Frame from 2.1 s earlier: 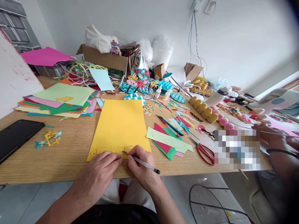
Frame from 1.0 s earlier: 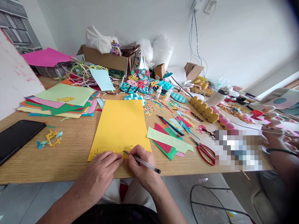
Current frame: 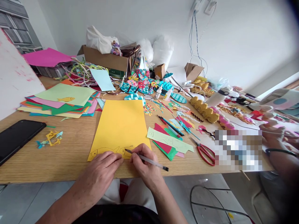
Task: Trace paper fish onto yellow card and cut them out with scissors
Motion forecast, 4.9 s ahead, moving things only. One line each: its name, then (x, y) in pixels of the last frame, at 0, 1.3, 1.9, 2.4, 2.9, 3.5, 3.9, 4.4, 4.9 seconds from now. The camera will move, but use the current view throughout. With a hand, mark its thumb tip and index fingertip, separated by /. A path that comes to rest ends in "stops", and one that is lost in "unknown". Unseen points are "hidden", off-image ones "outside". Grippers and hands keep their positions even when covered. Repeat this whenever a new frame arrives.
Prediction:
grey pen with black ends: (147, 159) (140, 158) (139, 158) (139, 159) (140, 159) (140, 159) (143, 157) (144, 161) (142, 161)
right hand: (134, 154)/(133, 156) (129, 154)/(126, 154) (129, 155)/(126, 156) (129, 154)/(126, 155) (129, 155)/(126, 155) (130, 155)/(126, 155) (131, 153)/(130, 154) stops

